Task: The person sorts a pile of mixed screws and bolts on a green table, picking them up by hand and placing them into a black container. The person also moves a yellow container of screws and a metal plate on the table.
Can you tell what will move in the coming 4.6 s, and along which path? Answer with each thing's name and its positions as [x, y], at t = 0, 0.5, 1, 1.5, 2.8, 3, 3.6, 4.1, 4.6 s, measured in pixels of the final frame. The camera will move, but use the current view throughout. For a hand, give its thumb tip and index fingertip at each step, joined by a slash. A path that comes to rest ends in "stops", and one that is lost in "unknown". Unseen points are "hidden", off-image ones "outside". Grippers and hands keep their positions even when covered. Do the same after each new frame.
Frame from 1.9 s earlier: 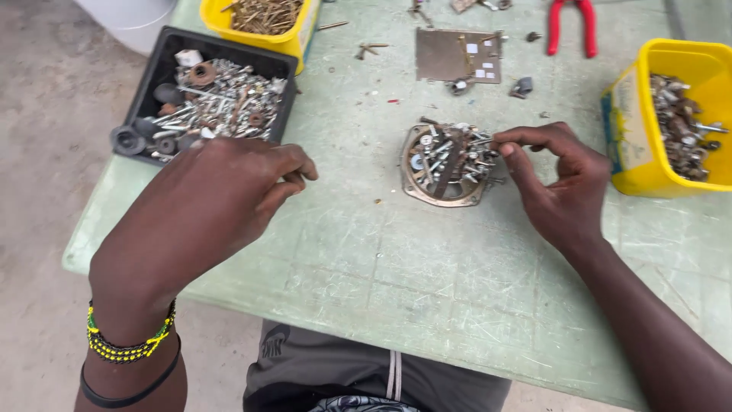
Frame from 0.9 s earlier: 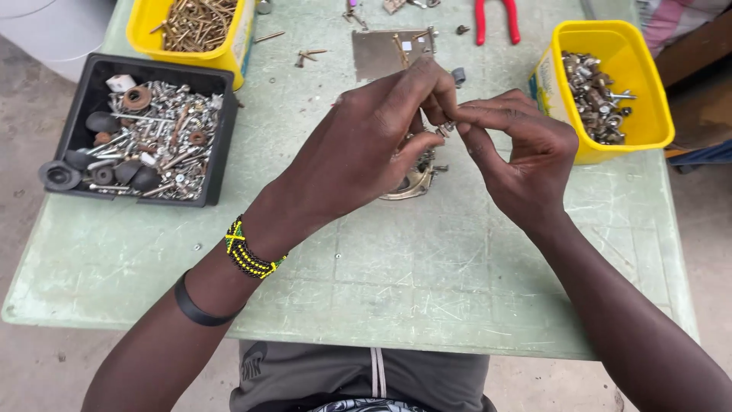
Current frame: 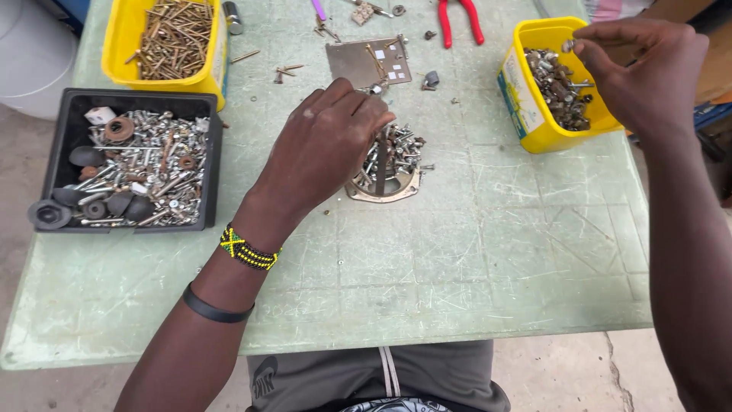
flat rusty metal strip: [381, 164] [381, 164] hidden hidden [426, 125] [415, 128] [234, 76] [157, 111] [99, 136]
left hand: [390, 115]/[372, 118] [382, 143]/[380, 137] [401, 147]/[396, 147] [388, 128]/[401, 128] [397, 137]/[392, 106] [400, 134]/[400, 120] [210, 79]/[210, 88] [117, 130]/[96, 107] [383, 116]/[382, 105]
right hand: [580, 40]/[582, 30] [415, 144]/[410, 131] [397, 169]/[402, 154] [422, 151]/[428, 146] [463, 119]/[461, 118] [455, 126]/[447, 127] [447, 122]/[435, 132] [441, 121]/[436, 127] [429, 137]/[426, 129]

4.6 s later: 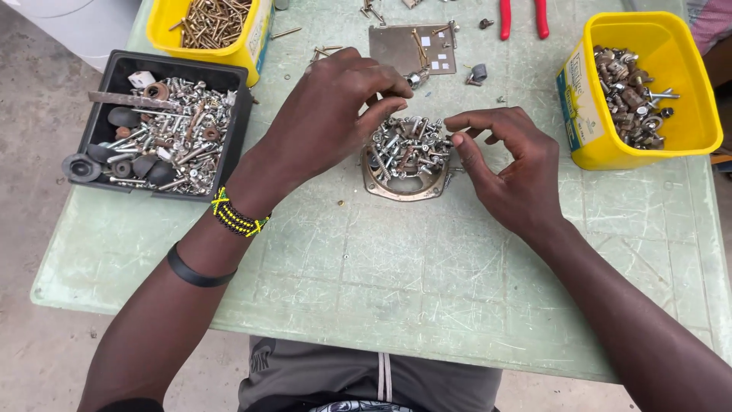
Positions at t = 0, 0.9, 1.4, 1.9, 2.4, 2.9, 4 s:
long steel bolt: hidden hidden [374, 101] [373, 105] [381, 103] [390, 99] [153, 99]
left hand: [405, 106]/[405, 94] [397, 82]/[348, 85] [362, 84]/[357, 78] [359, 78]/[367, 69] [367, 89]/[360, 60] [393, 116]/[380, 98] [152, 103]/[135, 91]
right hand: [453, 135]/[451, 126] [377, 117]/[372, 95] [377, 99]/[379, 92] [374, 97]/[379, 93] [381, 97]/[389, 81] [391, 89]/[403, 75] [485, 125]/[483, 129]

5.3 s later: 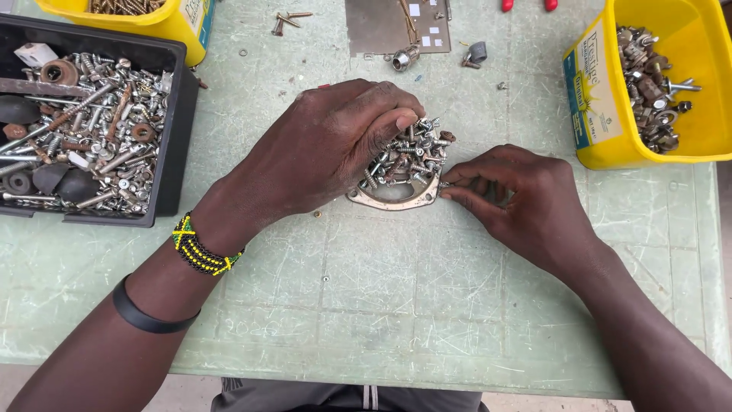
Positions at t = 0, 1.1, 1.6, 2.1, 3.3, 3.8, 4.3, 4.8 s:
small silver screw: hidden [391, 143] [81, 97] hidden hidden hidden hidden hidden
left hand: [406, 122]/[415, 117] [392, 145]/[379, 136] [5, 100]/[81, 81] [445, 194]/[470, 154] [158, 94]/[163, 76] [465, 172]/[467, 164] [391, 121]/[407, 115] [400, 143]/[420, 134]
right hand: [441, 198]/[447, 180] [429, 176]/[435, 134] [461, 178]/[463, 159] [460, 181]/[474, 164] [443, 175]/[450, 176] [467, 172]/[484, 152] [441, 169]/[449, 158] [460, 155]/[463, 148]

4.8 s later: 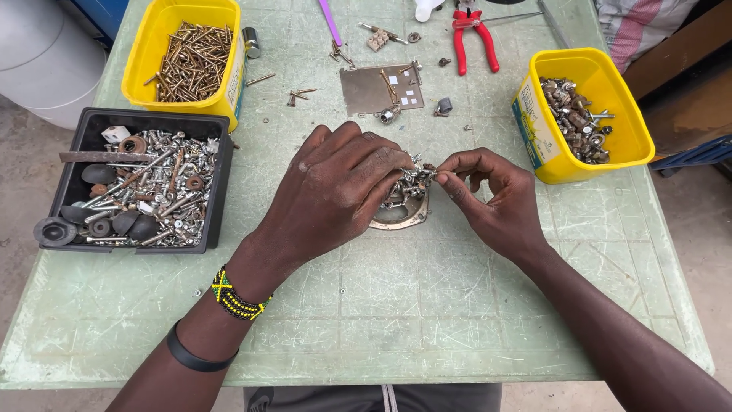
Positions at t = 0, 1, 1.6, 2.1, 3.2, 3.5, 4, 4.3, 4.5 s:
small silver screw: [409, 172] [293, 140] hidden hidden hidden hidden hidden hidden hidden
small silver screw: hidden hidden hidden hidden [416, 145] [351, 107] hidden hidden hidden
left hand: [393, 168]/[407, 160] [289, 139]/[291, 129] [145, 167]/[138, 148] [397, 190]/[404, 167] [417, 145]/[409, 136] [355, 109]/[338, 97] [153, 119]/[128, 159] [223, 97]/[167, 157] [392, 182]/[377, 163]
right hand: [441, 178]/[442, 173] [432, 189]/[434, 183] [431, 190]/[434, 183] [446, 177]/[448, 175] [426, 204]/[430, 189] [437, 202]/[441, 198] [437, 196]/[440, 195] [435, 189]/[437, 187] [438, 191]/[439, 185]

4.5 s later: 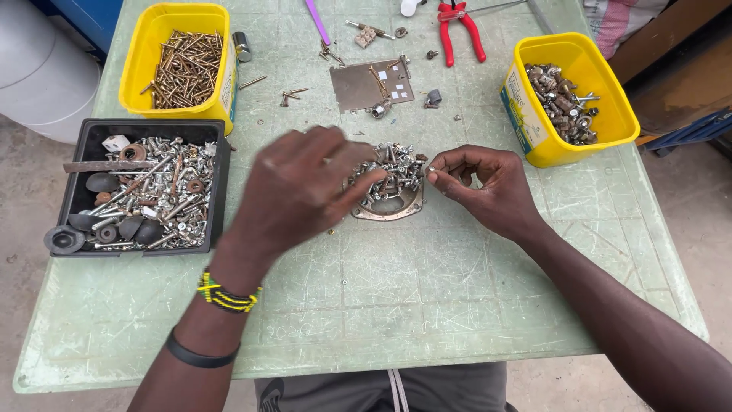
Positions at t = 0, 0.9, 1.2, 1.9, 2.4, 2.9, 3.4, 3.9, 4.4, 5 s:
short rusty bolt: hidden hidden hidden hidden hidden hidden hidden hidden [413, 158] [426, 166]
left hand: [383, 170]/[368, 153] [321, 116]/[335, 109] [122, 106]/[133, 98] [357, 159]/[381, 145] [354, 159]/[380, 157] [143, 140]/[127, 146] [387, 167]/[373, 157] [400, 174]/[392, 190] [164, 126]/[133, 175] [154, 173]/[125, 205]
right hand: [429, 177]/[430, 172] [430, 181]/[430, 163] [429, 177]/[431, 163] [427, 181]/[429, 161] [427, 185]/[426, 165] [411, 188]/[417, 175] [423, 176]/[432, 168] [419, 196]/[424, 187] [415, 188]/[411, 148] [415, 181]/[426, 165]

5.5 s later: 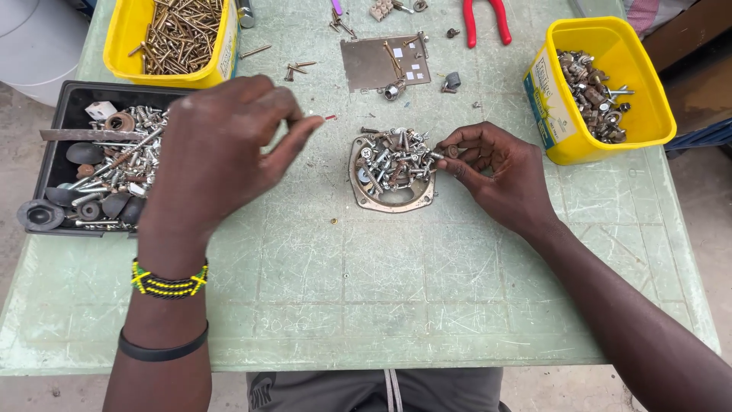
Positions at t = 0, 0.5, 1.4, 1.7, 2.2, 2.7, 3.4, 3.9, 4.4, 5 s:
short rusty bolt: [451, 151] [479, 125] [403, 78] [381, 113] hidden hidden hidden hidden hidden hidden
left hand: [323, 119]/[284, 130] [471, 130]/[479, 103] [404, 81]/[401, 65] [376, 109]/[387, 93] [183, 81]/[183, 89] [272, 88]/[288, 73] [352, 106]/[355, 103] [353, 111]/[349, 104] [351, 109]/[351, 103] [155, 90]/[138, 70]
right hand: [437, 166]/[447, 146] [470, 143]/[477, 116] [443, 159]/[447, 129] [435, 171]/[430, 133] [436, 174]/[428, 142] [436, 177]/[428, 145] [434, 174]/[430, 144] stops

